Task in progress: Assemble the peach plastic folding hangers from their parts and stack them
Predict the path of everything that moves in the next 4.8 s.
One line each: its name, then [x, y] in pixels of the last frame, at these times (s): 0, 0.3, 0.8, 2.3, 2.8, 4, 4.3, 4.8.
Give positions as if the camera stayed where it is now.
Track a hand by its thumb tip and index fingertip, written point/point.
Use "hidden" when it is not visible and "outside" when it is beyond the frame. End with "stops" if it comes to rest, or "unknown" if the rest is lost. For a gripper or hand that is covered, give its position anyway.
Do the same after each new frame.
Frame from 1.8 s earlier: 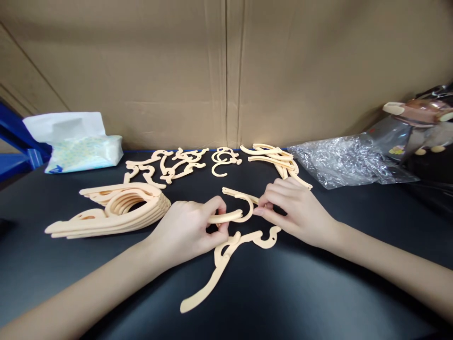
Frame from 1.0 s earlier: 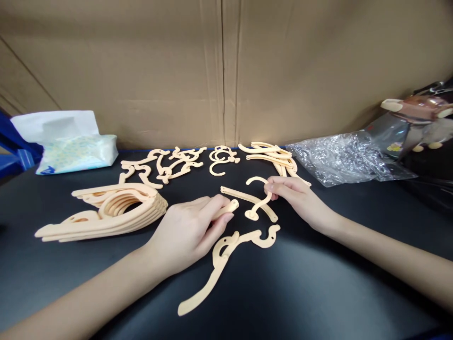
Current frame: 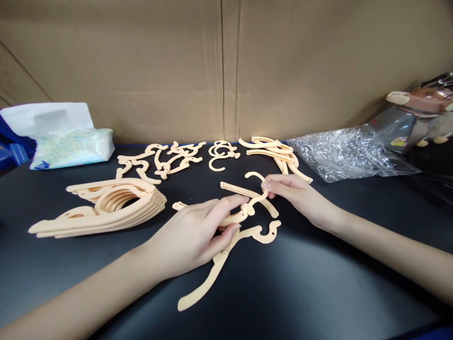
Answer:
peach plastic hanger hook: [260, 195] [260, 195] [260, 198] [247, 190] [250, 206] [251, 210] [251, 212] [253, 195]
peach curved hanger inner arm: [222, 221] [221, 223] [216, 220] [224, 228] [221, 220] [211, 210] [213, 210] [215, 212]
left hand: [231, 224]/[245, 204] [229, 225]/[246, 214] [239, 226]/[240, 210] [243, 230]/[236, 228] [234, 219]/[229, 224] [241, 222]/[232, 227] [242, 223]/[233, 229] [237, 220]/[239, 212]
right hand: [262, 182]/[275, 199] [260, 185]/[275, 201] [260, 184]/[274, 201] [251, 219]/[246, 216] [253, 212]/[244, 211] [252, 218]/[247, 220] [252, 220]/[245, 221] [255, 210]/[245, 212]

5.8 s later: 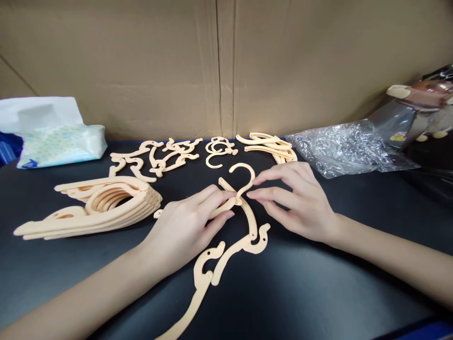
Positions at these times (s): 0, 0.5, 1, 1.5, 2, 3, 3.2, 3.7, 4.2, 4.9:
peach plastic hanger hook: [249, 179] [229, 166] [222, 173] [229, 180] [231, 184] [232, 191] [232, 190] [226, 185] [247, 148] hidden
peach curved hanger inner arm: [212, 213] [195, 207] [197, 223] [192, 245] [191, 246] [186, 258] [187, 258] [188, 254] [218, 198] [222, 218]
peach curved hanger inner arm: [246, 206] [247, 198] [260, 194] [257, 201] [256, 209] [250, 216] [251, 218] [255, 214] [273, 182] [290, 210]
left hand: [229, 212]/[235, 200] [222, 197]/[221, 185] [225, 195]/[222, 184] [230, 203]/[228, 210] [229, 203]/[232, 209] [232, 213]/[235, 214] [230, 213]/[234, 217] [234, 214]/[226, 219] [230, 199]/[231, 198] [239, 219]/[240, 222]
right hand: [263, 196]/[248, 198] [257, 211]/[243, 211] [255, 196]/[257, 198] [249, 209]/[252, 206] [249, 220]/[249, 214] [251, 223]/[250, 220] [251, 225]/[249, 221] [250, 222]/[253, 221] [257, 184]/[263, 186] [248, 221]/[235, 209]

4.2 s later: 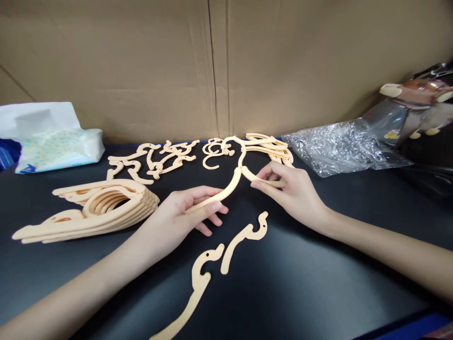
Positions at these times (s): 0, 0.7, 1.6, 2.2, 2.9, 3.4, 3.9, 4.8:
peach plastic hanger hook: [242, 149] hidden hidden hidden [267, 161] [264, 163] stops
peach curved hanger inner arm: [214, 199] [217, 219] [242, 186] [242, 188] [231, 211] [231, 222] stops
peach curved hanger inner arm: [268, 182] [283, 209] [314, 189] [312, 187] [295, 184] [289, 183] stops
peach notched hanger end piece: [246, 232] [246, 232] [266, 225] [212, 191] [197, 222] [200, 229] [204, 231] [204, 226]
left hand: [225, 200]/[227, 199] [235, 219]/[236, 222] [270, 231]/[265, 224] [222, 196]/[219, 189] [205, 223]/[192, 239] [217, 237]/[194, 239] [214, 236]/[195, 244] [221, 238]/[193, 244]
right hand: [252, 185]/[258, 186] [243, 221]/[230, 209] [253, 188]/[244, 187] [251, 193]/[240, 189] [242, 217]/[232, 211] [243, 223]/[231, 220] [245, 222]/[233, 217] [242, 225]/[229, 220]

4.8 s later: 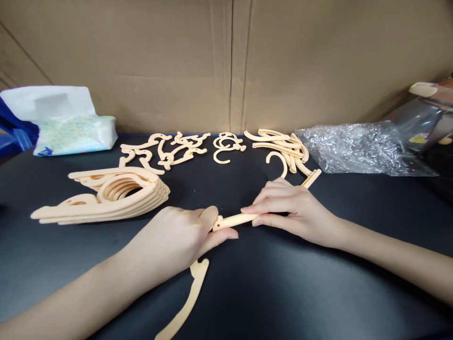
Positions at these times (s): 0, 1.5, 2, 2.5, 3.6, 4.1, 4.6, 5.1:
peach plastic hanger hook: [282, 161] [280, 166] [277, 161] [275, 163] [253, 180] [247, 185] [237, 187] [239, 188]
peach curved hanger inner arm: [241, 219] [245, 213] [248, 211] [247, 221] [230, 212] [229, 206] [216, 200] [216, 198]
peach curved hanger inner arm: [307, 183] [309, 184] [307, 180] [308, 185] [276, 198] [274, 196] [269, 198] [266, 203]
peach notched hanger end piece: [215, 220] [208, 221] [221, 183] [234, 203] [199, 190] [207, 183] [216, 178] [218, 180]
left hand: [234, 233]/[203, 237] [210, 222]/[218, 223] [205, 210]/[230, 213] [228, 237]/[243, 203] [201, 209]/[222, 212] [195, 199]/[217, 197] [206, 203]/[219, 191] [222, 232]/[205, 226]
right hand: [255, 222]/[241, 215] [253, 220]/[251, 213] [253, 215]/[260, 207] [249, 226]/[251, 189] [255, 207]/[258, 198] [257, 211]/[256, 212] [257, 224]/[242, 218] [258, 223]/[247, 221]

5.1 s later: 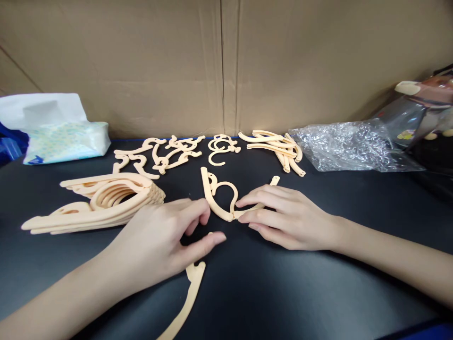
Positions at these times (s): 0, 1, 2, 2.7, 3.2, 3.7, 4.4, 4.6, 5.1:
peach plastic hanger hook: [234, 190] [233, 189] [234, 189] [234, 188] [234, 188] [233, 188] [220, 198] [206, 196] [211, 200]
peach curved hanger inner arm: [211, 201] [210, 201] [210, 200] [208, 197] [208, 197] [206, 188] [194, 199] [187, 200] [184, 206]
peach curved hanger inner arm: [260, 204] [260, 204] [261, 204] [267, 192] [267, 192] [260, 206] [254, 230] [247, 230] [250, 231]
peach notched hanger end piece: [213, 183] [213, 183] [213, 183] [212, 182] [212, 182] [213, 182] [207, 188] [201, 189] [202, 189]
peach notched hanger end piece: [195, 280] [201, 298] [238, 237] [248, 238] [251, 233] [281, 183] [298, 193] [297, 202] [293, 214]
left hand: [217, 235]/[201, 229] [221, 243]/[192, 256] [219, 213]/[203, 221] [239, 254]/[225, 247] [238, 242]/[225, 241] [221, 231]/[240, 235] [236, 239]/[236, 230] [250, 236]/[239, 225] [252, 227]/[250, 233]
right hand: [253, 224]/[242, 222] [254, 223]/[245, 225] [252, 230]/[243, 222] [247, 254]/[234, 226] [246, 249]/[254, 244] [271, 187]/[286, 191] [289, 201]/[283, 190] [284, 212]/[278, 200] [281, 223]/[282, 222]

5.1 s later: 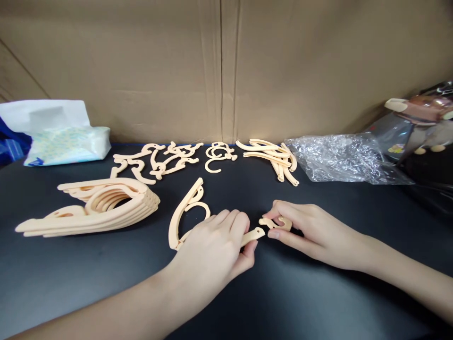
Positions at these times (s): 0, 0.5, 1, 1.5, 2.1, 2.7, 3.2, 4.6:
peach plastic hanger hook: [205, 208] [205, 202] [208, 198] [203, 198] [204, 195] [205, 196] [206, 197] [242, 211]
peach curved hanger inner arm: [178, 212] [176, 202] [178, 200] [177, 200] [176, 196] [176, 198] [177, 199] [227, 229]
peach curved hanger inner arm: [242, 240] [226, 233] [229, 236] [225, 231] [226, 234] [226, 234] [226, 235] [275, 223]
peach notched hanger end piece: [197, 196] [187, 187] [187, 186] [188, 185] [186, 183] [188, 184] [189, 185] [205, 199]
peach notched hanger end piece: [284, 224] [282, 224] [283, 232] [282, 225] [289, 228] [288, 230] [289, 233] [283, 205]
left hand: [244, 236]/[242, 242] [249, 234]/[245, 246] [258, 238]/[250, 254] [256, 233]/[260, 222] [244, 239]/[264, 229] [243, 238]/[262, 232] [249, 240]/[257, 239] [257, 234]/[251, 193]
right hand: [272, 233]/[273, 232] [272, 232]/[275, 237] [269, 242]/[271, 246] [274, 232]/[280, 239] [274, 238]/[282, 244] [272, 242]/[280, 243] [272, 245]/[282, 245] [293, 209]/[269, 208]

